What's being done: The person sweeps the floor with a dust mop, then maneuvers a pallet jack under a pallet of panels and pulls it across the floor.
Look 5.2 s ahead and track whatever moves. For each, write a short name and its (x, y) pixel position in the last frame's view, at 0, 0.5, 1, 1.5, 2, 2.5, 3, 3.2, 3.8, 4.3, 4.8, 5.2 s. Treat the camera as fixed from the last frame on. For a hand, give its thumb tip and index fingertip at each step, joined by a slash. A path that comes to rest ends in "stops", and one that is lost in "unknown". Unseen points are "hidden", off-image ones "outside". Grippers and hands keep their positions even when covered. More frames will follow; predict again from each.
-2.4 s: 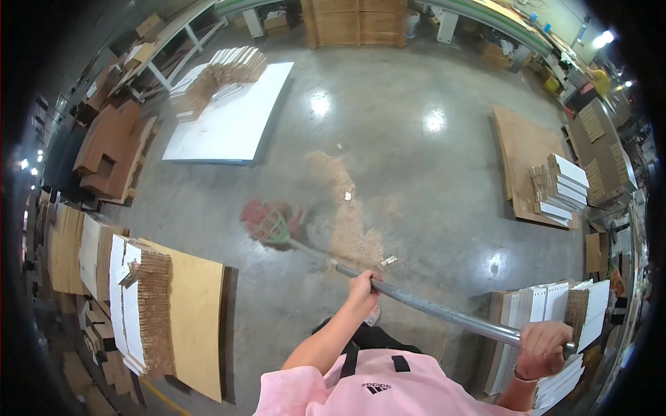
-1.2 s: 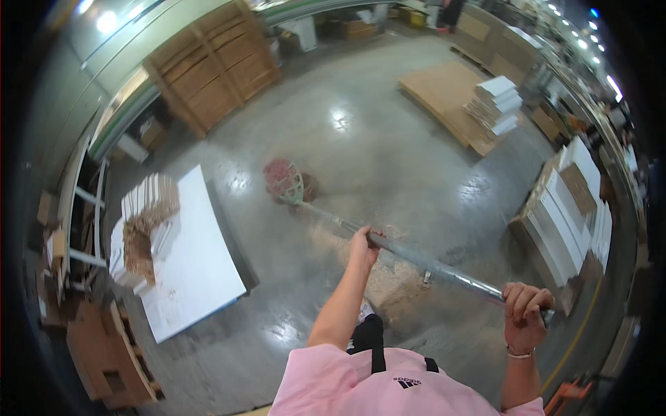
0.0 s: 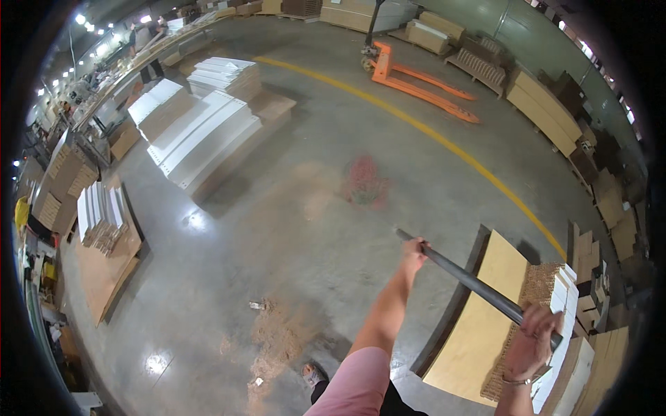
red dust mop with metal handle: (401, 233) (308, 286) (288, 338) (396, 189) (337, 154) (310, 198) (330, 118) (307, 113) (250, 172) (222, 262) (175, 264) (130, 341)
left hand: (420, 237)/(422, 239) (343, 282)/(345, 283) (304, 318)/(305, 319) (425, 218)/(426, 220) (363, 186)/(367, 189) (345, 228)/(351, 230) (359, 146)/(362, 148) (335, 139)/(339, 142) (283, 197)/(287, 200) (259, 266)/(262, 267) (226, 256)/(231, 260) (176, 328)/(180, 330)
right hand: (552, 323)/(542, 331) (538, 351)/(524, 356) (522, 289)/(515, 300) (597, 273)/(587, 282) (495, 136)/(495, 155) (531, 165)/(530, 178) (444, 105)/(449, 121) (393, 76)/(400, 90) (367, 103)/(377, 118) (390, 215)/(401, 231) (204, 324)/(224, 330) (127, 383)/(138, 390)

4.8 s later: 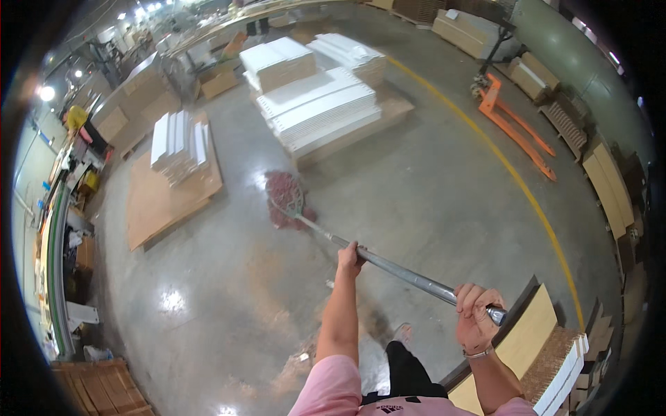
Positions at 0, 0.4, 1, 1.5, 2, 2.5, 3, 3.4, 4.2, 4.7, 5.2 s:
red dust mop with metal handle: (333, 238) (225, 308) (247, 381) (281, 380) outside outside outside outside outside outside outside
left hand: (356, 239)/(358, 244) (268, 297)/(272, 300) (296, 356)/(294, 362) (330, 352)/(331, 356) (296, 404)/(297, 407) outside outside outside outside outside outside
right hand: (481, 305)/(478, 311) (325, 386)/(332, 390) outside outside outside unknown

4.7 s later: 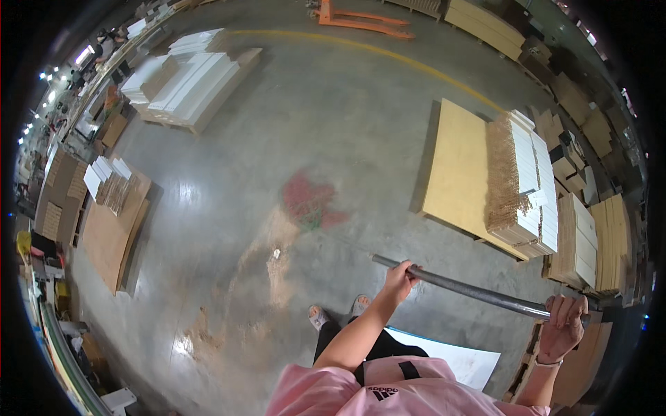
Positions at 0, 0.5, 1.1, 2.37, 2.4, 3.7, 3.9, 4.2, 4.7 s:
red dust mop with metal handle: (374, 257) (295, 334) (251, 331) outside outside outside outside outside outside
left hand: (408, 261)/(411, 264) (318, 319)/(321, 318) (298, 304)/(301, 304) (270, 415)/(275, 415) outside outside outside outside outside
right hand: (577, 313)/(571, 318) (474, 311)/(473, 314) (476, 360)/(475, 353) outside unknown

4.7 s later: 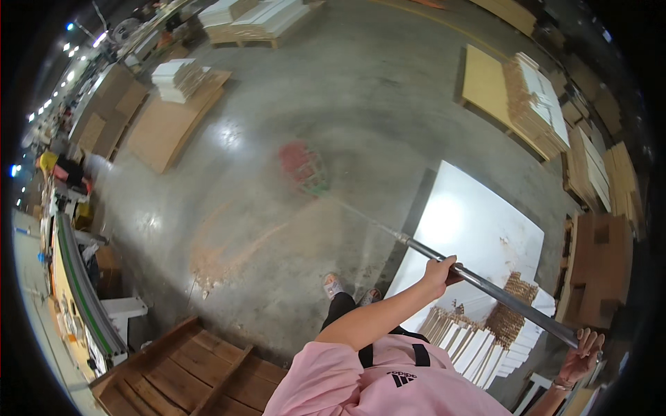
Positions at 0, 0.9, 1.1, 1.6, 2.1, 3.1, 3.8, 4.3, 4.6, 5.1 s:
red dust mop with metal handle: (407, 240) (274, 314) (231, 314) (255, 259) (254, 216) (193, 201) (220, 97) (168, 153) (165, 152) (142, 143)
left hand: (454, 256)/(456, 261) (310, 307)/(311, 310) (270, 307)/(271, 310) (309, 251)/(313, 254) (311, 213)/(314, 217) (249, 199)/(255, 202) (264, 116)/(266, 118) (207, 175)/(209, 177) (210, 166)/(212, 168) (178, 151)/(178, 153)
right hand: (598, 347)/(595, 344) (427, 315)/(428, 319) (351, 306)/(354, 311) (499, 269)/(496, 273) (374, 297)/(388, 303) (268, 220)/(297, 229) (224, 56)/(238, 65) (182, 87)/(190, 94) (197, 76)/(206, 82) (129, 120)/(134, 120)

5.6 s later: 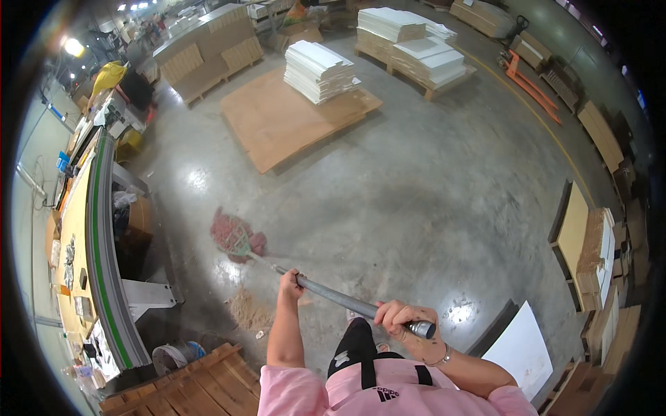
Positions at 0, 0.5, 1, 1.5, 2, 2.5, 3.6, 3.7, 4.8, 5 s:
red dust mop with metal handle: (278, 269) (340, 320) (276, 362) (279, 393) outside outside (273, 402) (272, 403) outside outside
left hand: (297, 269)/(296, 271) (361, 305)/(363, 307) (306, 344)/(306, 345) (316, 375)/(318, 378) outside (329, 407)/(330, 407) (307, 381)/(311, 383) (303, 382)/(308, 385) outside outside
right hand: (388, 330)/(397, 332) outside outside outside outside outside outside outside outside outside

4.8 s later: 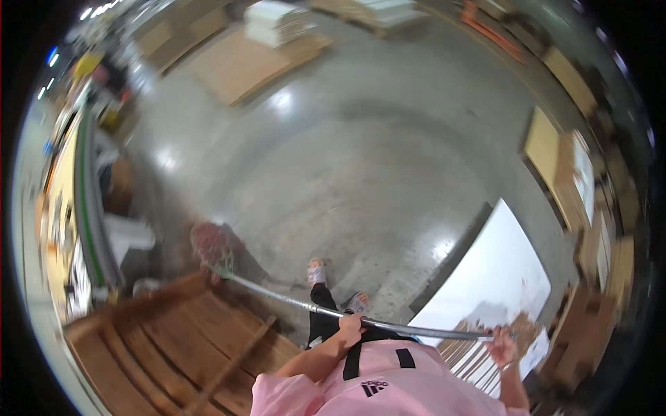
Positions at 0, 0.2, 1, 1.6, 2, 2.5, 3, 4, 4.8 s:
red dust mop with metal handle: (317, 309) (364, 283) (433, 167) (319, 146) (408, 123) (453, 77) (468, 30) (507, 12) outside
left hand: (367, 317)/(365, 316) (406, 299)/(409, 300) (445, 215)/(442, 221) (324, 195)/(320, 196) (306, 130)/(292, 132) (413, 102)/(409, 104) (468, 69)/(466, 68) (505, 31)/(505, 31) (490, 10)/(489, 10)
right hand: (508, 335)/(506, 339) (548, 351)/(547, 353) (545, 290)/(535, 305) (453, 138)/(455, 144) (446, 85)/(445, 90) (516, 48)/(515, 53) (535, 37)/(534, 41) (534, 10)/(534, 12) outside

